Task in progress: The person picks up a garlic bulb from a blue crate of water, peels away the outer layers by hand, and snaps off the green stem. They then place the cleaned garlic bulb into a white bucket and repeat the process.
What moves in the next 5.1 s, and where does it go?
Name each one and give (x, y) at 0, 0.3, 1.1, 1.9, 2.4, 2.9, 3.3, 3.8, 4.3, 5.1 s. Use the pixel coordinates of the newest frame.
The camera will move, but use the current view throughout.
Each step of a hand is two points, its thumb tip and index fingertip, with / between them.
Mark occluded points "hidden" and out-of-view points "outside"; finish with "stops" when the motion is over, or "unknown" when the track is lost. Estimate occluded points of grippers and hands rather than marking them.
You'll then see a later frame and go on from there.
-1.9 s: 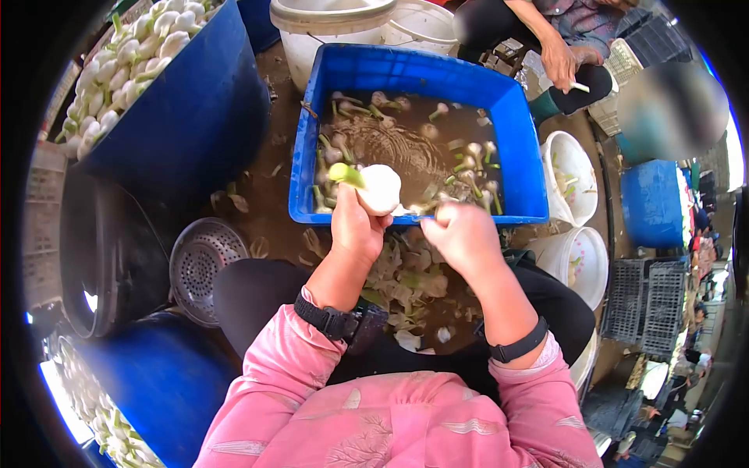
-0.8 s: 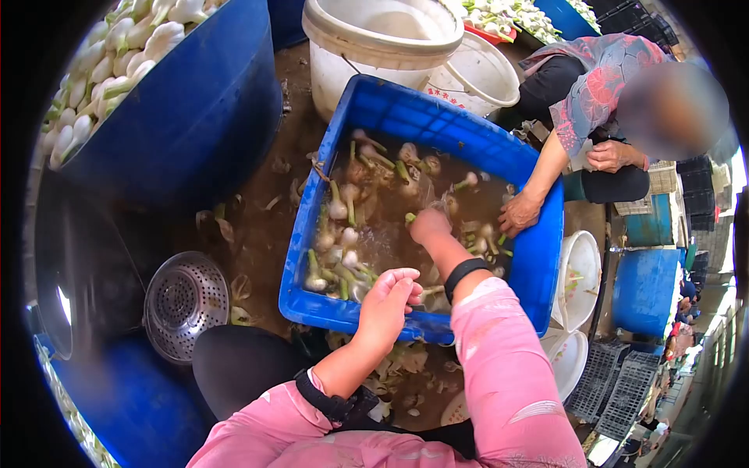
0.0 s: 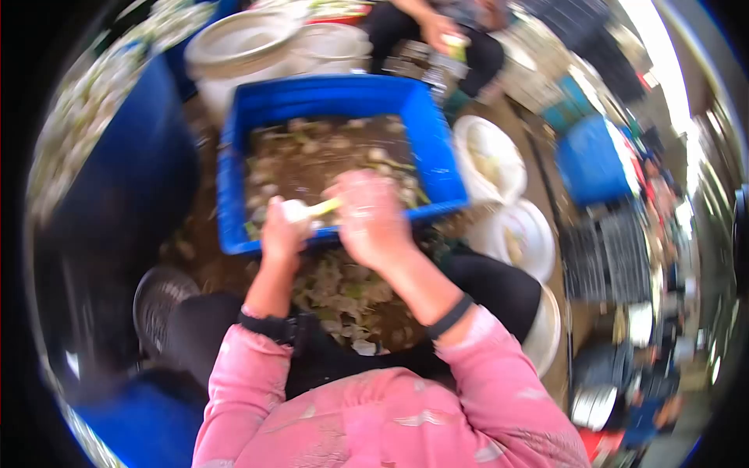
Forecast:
garlic bulb with green stem: (300, 212) (350, 210) hidden hidden hidden hidden hidden hidden hidden hidden
garlic bulb with green stem: hidden hidden hidden hidden (285, 157) (297, 191) (319, 207) (306, 198) (292, 199) (302, 203)
left hand: (277, 198)/(302, 207) (308, 212)/(315, 214) (331, 211)/(331, 214) (168, 192)/(171, 182) (235, 174)/(254, 177) (297, 189)/(298, 178) (311, 203)/(318, 192) (300, 193)/(309, 185) (273, 193)/(298, 193) (302, 201)/(309, 181)
right hand: (353, 210)/(350, 203) (376, 230)/(380, 230) (471, 196)/(460, 205) (300, 203)/(302, 201) (303, 168)/(300, 168) (319, 190)/(320, 184) (345, 199)/(348, 204) (324, 197)/(331, 199) (338, 200)/(340, 194) (335, 209)/(338, 229)

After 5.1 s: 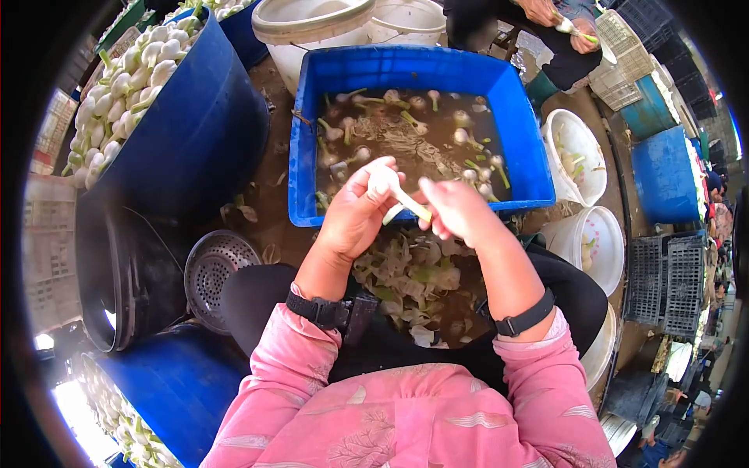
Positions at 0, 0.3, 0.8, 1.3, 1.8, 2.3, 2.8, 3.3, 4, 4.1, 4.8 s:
garlic bulb with green stem: (385, 184) (394, 182) (371, 184) (556, 168) hidden hidden hidden hidden hidden hidden hidden
garlic bulb with green stem: hidden hidden hidden hidden hidden (437, 141) (388, 145) (402, 180) (375, 165) (362, 165) (391, 187)
left hand: (387, 183)/(394, 161) (388, 181)/(397, 157) (350, 176)/(384, 173) (400, 202)/(409, 204) (417, 195)/(423, 200) (393, 156)/(401, 159) (384, 146)/(379, 137) (404, 186)/(386, 160) (355, 162)/(376, 154) (341, 162)/(369, 153) (383, 179)/(403, 178)
right hand: (421, 194)/(420, 216) (417, 193)/(408, 214) (425, 226)/(441, 209) (576, 154)/(567, 151) (488, 151)/(493, 153) (448, 152)/(451, 152) (414, 144)/(413, 133) (432, 183)/(439, 190) (455, 164)/(457, 166) (462, 181)/(467, 189) (438, 190)/(438, 185)

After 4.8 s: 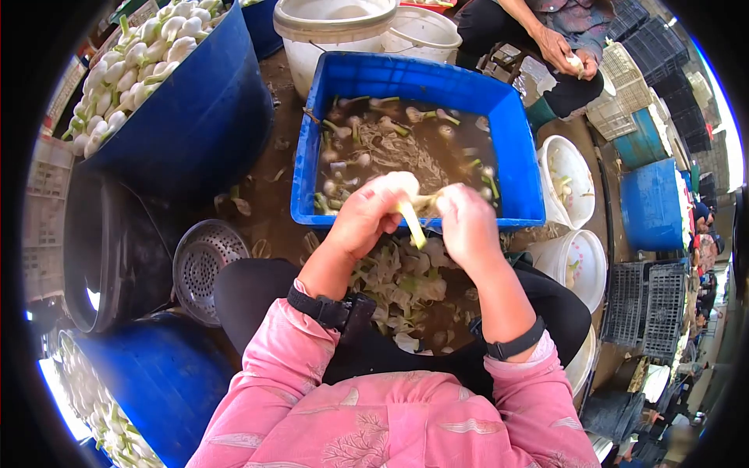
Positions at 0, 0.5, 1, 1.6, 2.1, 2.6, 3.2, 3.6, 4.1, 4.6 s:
garlic bulb with green stem: (400, 193) (397, 189) (408, 188) (408, 206) (614, 247) hidden hidden hidden hidden hidden
garlic bulb with green stem: hidden hidden hidden hidden hidden hidden (391, 148) (387, 152) (381, 185) (405, 186)
left hand: (396, 184)/(412, 186) (402, 203)/(407, 166) (402, 188)/(421, 158) (385, 178)/(414, 202) (428, 212)/(432, 219) (379, 171)/(386, 171) (385, 148)/(387, 152) (392, 161)/(385, 147) (366, 168)/(391, 180) (400, 179)/(414, 188)
right hand: (444, 200)/(444, 196) (420, 206)/(417, 226) (480, 178)/(472, 196) (430, 209)/(434, 196) (612, 230)/(624, 241) (467, 190)/(476, 193) (394, 157)/(392, 131) (408, 153)/(408, 152) (445, 195)/(448, 189) (446, 179)/(444, 178)

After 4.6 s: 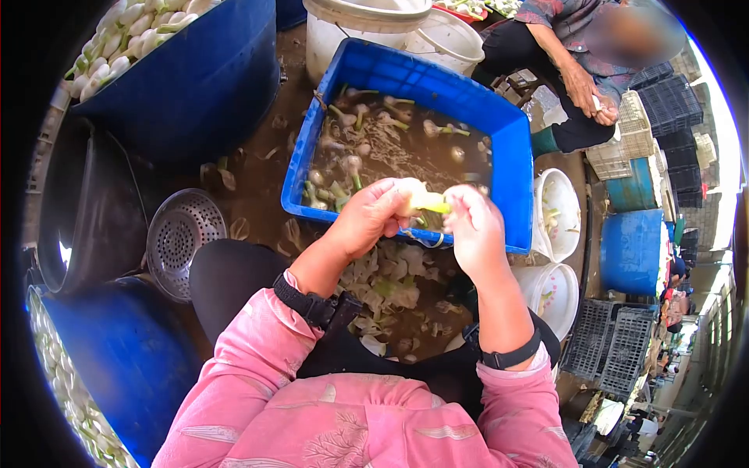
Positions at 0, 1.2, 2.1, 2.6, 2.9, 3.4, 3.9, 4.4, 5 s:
garlic bulb with green stem: (411, 198) (396, 187) (583, 209) hidden hidden hidden hidden hidden hidden
garlic bulb with green stem: hidden hidden hidden hidden hidden (416, 177) (420, 214) (439, 233) (389, 206)
left hand: (408, 190)/(419, 201) (377, 181)/(398, 172) (418, 224)/(421, 222) (408, 193)/(409, 193) (413, 181)/(418, 182) (400, 159)/(425, 173) (419, 215)/(418, 196) (426, 224)/(433, 213) (387, 195)/(406, 205)
right hand: (454, 200)/(451, 197) (412, 205)/(403, 213) (584, 203)/(568, 196) (483, 205)/(482, 195) (464, 188)/(458, 192) (439, 192)/(433, 176) (443, 241)/(441, 240) (446, 261)/(442, 264) (442, 254)/(442, 249)

